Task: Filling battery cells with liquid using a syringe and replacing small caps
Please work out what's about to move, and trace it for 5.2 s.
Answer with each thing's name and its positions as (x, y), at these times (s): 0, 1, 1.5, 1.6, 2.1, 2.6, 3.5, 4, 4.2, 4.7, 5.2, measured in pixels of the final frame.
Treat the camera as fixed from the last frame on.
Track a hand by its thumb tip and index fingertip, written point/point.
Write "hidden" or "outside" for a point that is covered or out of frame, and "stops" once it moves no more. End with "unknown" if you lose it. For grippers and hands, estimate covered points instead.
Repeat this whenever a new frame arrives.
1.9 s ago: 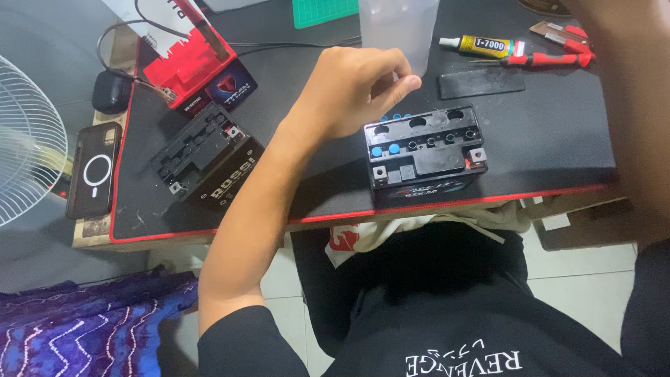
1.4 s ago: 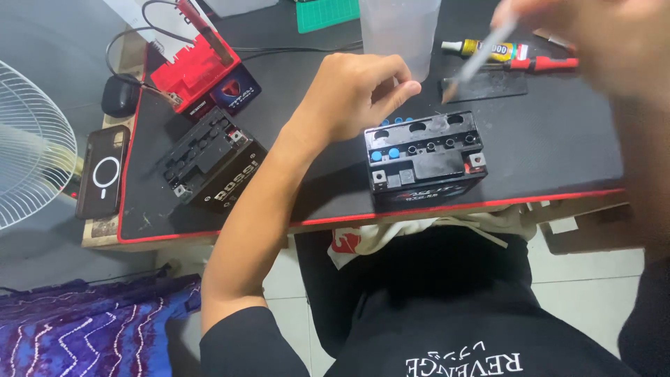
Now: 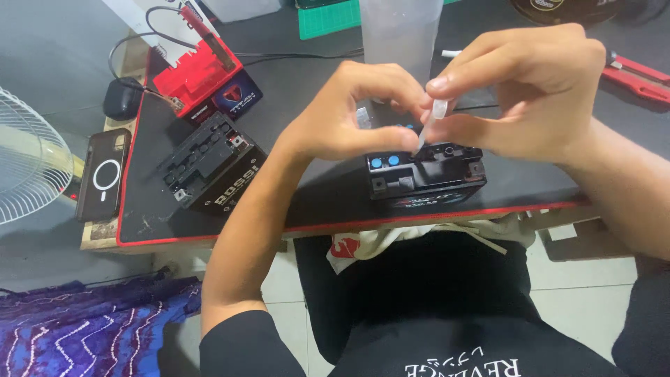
clear plastic syringe: (430, 124) (417, 127) (421, 109) (422, 108) (424, 104) (409, 106) (416, 105) stops
left hand: (419, 142)/(425, 120) (424, 163)/(418, 150) (423, 169)/(405, 154) (422, 169)/(403, 155) (373, 131)/(408, 107) (404, 82)/(382, 96) (408, 99)/(403, 90) stops
right hand: (427, 126)/(440, 86) (406, 119)/(415, 90) (437, 49)/(434, 43) (440, 32)/(439, 22) (458, 20)/(447, 55) (407, 76)/(413, 96) (404, 81)/(413, 104) (406, 80)/(413, 99) stops

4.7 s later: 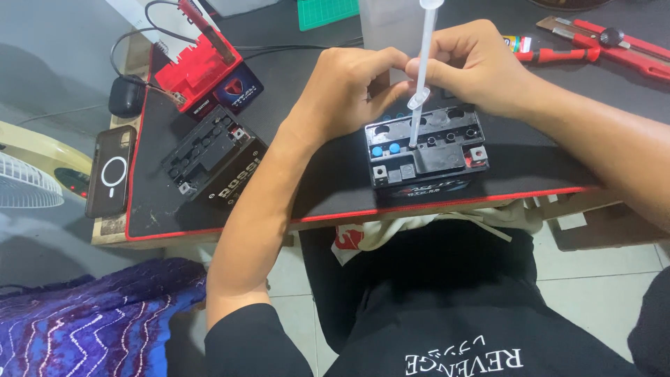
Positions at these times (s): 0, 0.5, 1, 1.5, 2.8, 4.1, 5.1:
right hand: (407, 69)/(415, 88) (407, 68)/(414, 87) (408, 68)/(414, 88) (408, 68)/(415, 88) (407, 69)/(414, 84) (408, 69)/(415, 84) (408, 130)/outside

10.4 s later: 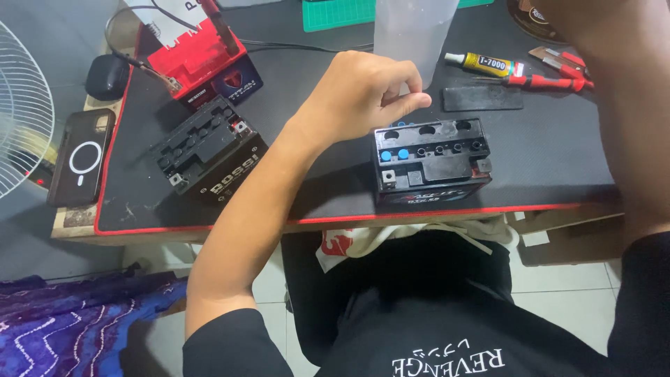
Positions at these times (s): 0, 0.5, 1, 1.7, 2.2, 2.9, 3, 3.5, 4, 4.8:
clear plastic syringe: hidden hidden hidden (460, 111) (439, 119) (444, 108) (448, 104) stops
left hand: (424, 98)/(407, 95) (423, 97)/(405, 95) (419, 87)/(397, 91) (427, 95)/(433, 95) (435, 161)/(431, 135) (436, 161)/(427, 151) (437, 164)/(427, 153) (424, 170)/(439, 139) (412, 172)/(443, 115) (410, 176)/(443, 124)

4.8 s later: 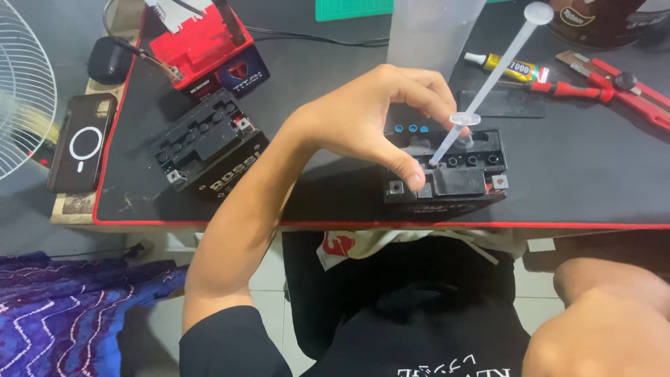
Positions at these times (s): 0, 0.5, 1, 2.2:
left hand: (420, 190)/(459, 136) (382, 77)/(445, 102) (412, 84)/(402, 91) (411, 84)/(401, 90)
right hand: (617, 335)/(618, 330) (623, 54)/(605, 4) (439, 144)/(565, 11) (605, 70)/outside

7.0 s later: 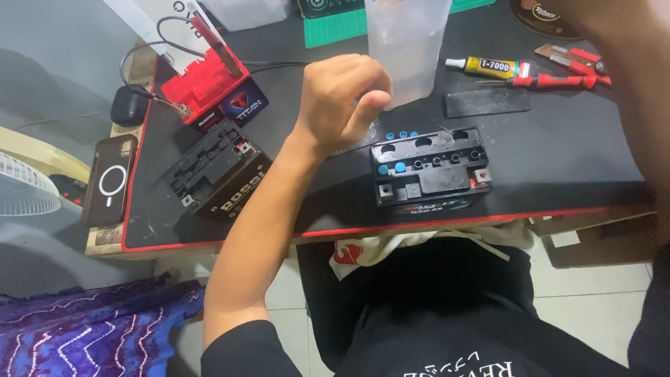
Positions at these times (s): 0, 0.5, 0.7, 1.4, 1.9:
clear plastic syringe: hidden hidden hidden (443, 115) (435, 127)
left hand: (382, 97)/(380, 103) (379, 99)/(379, 103) (378, 99)/(379, 104) (343, 80)/(386, 100) (419, 170)/(420, 140)

